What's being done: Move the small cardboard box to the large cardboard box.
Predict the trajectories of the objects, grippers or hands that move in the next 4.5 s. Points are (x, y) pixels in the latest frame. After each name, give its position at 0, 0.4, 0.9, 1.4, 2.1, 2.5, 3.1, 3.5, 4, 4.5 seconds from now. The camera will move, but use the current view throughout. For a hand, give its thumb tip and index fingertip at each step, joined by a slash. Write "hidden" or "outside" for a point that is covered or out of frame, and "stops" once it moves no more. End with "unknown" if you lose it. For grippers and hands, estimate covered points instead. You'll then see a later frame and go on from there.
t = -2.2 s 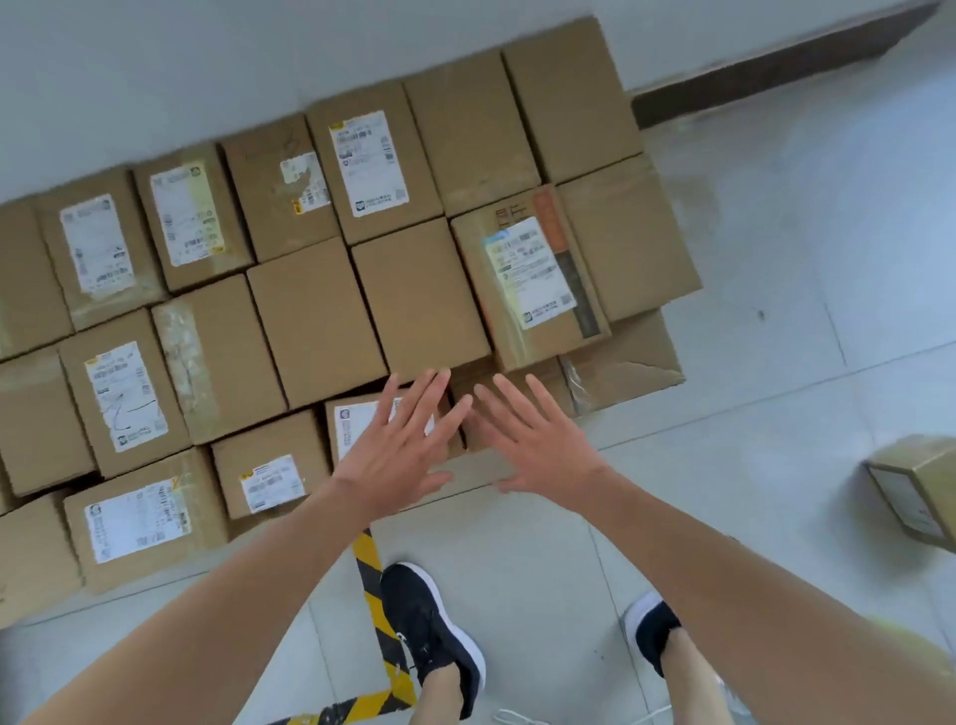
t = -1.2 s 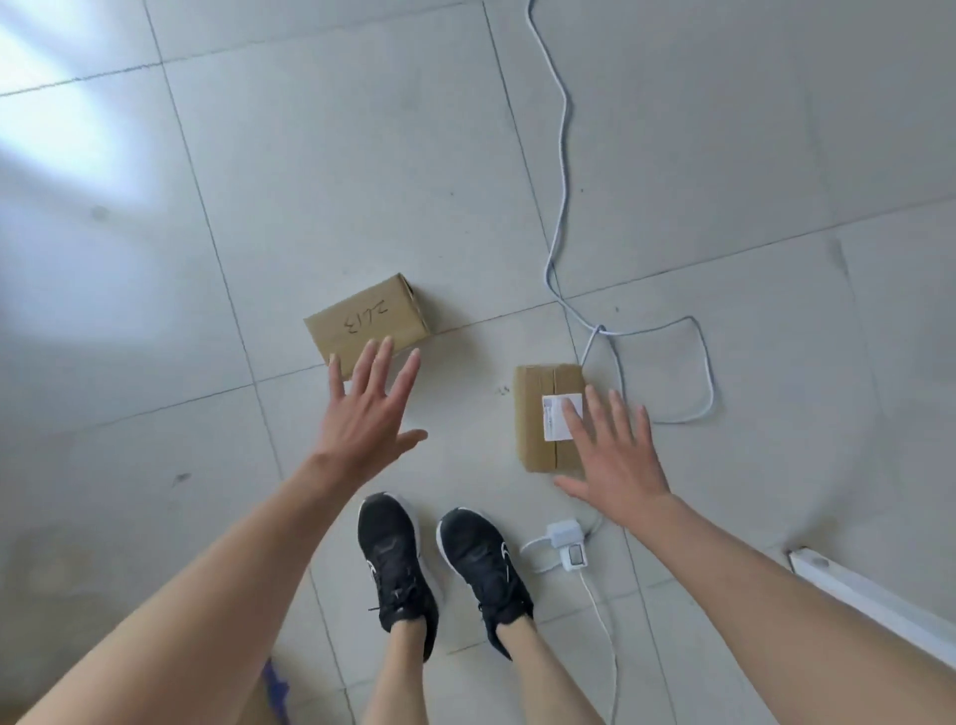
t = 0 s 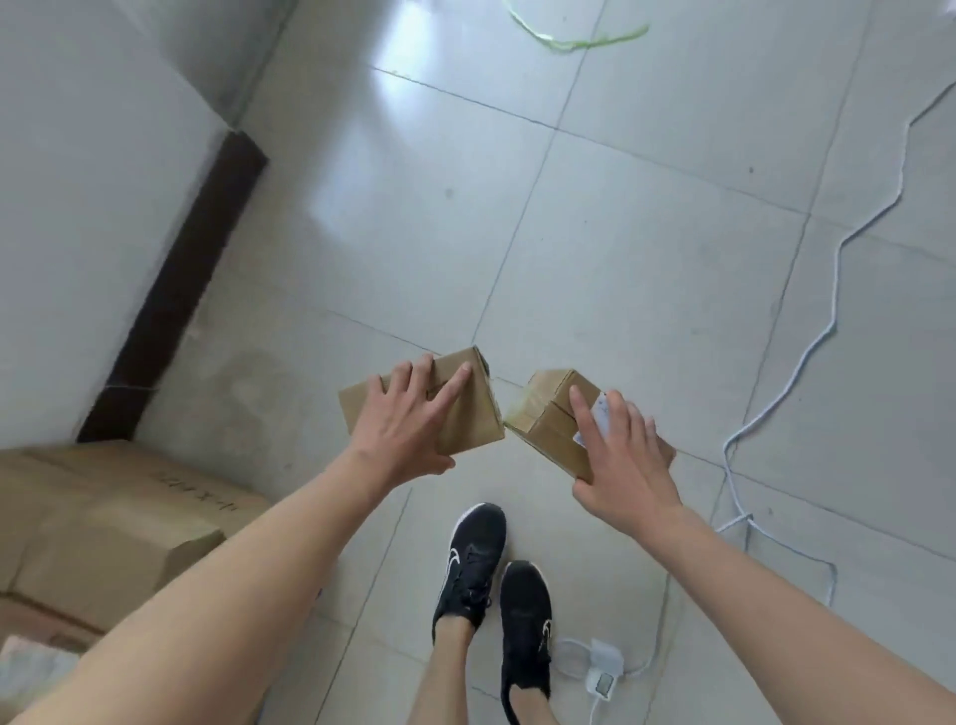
small cardboard box marked 2613: (424, 410) (189, 601) outside outside outside stops
small taped cardboard box with white label: (586, 429) (326, 497) (154, 691) (177, 642) stops
left hand: (447, 466)/(460, 360) (226, 658)/(153, 548) outside outside outside outside outside outside outside outside
right hand: (579, 476)/(579, 385) (369, 535)/(267, 487) (195, 698)/outside (221, 661)/(127, 672) outside outside outside (203, 682)/outside outside/(93, 720) (81, 702)/(22, 667)

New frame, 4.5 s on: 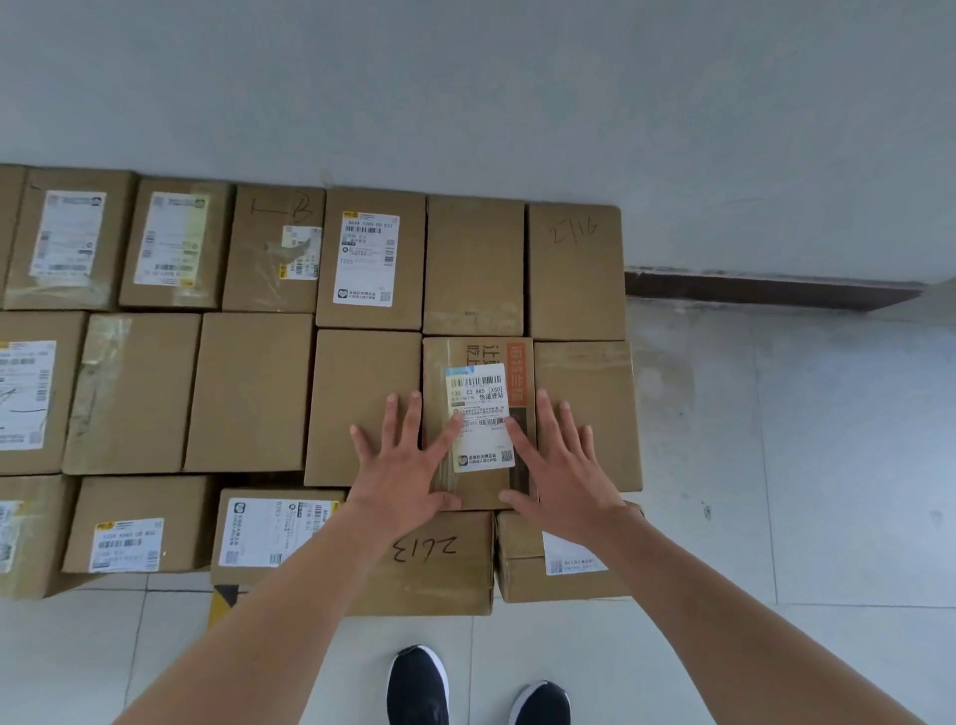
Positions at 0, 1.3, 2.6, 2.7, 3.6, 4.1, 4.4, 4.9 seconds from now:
left hand: (462, 496)/(454, 405) (481, 326)/(456, 240) (131, 354)/(100, 244) (67, 351)/(21, 234) outside outside outside outside
right hand: (501, 487)/(511, 412) (519, 315)/(536, 252) (198, 372)/(189, 257) (150, 380)/(135, 267) outside outside outside outside

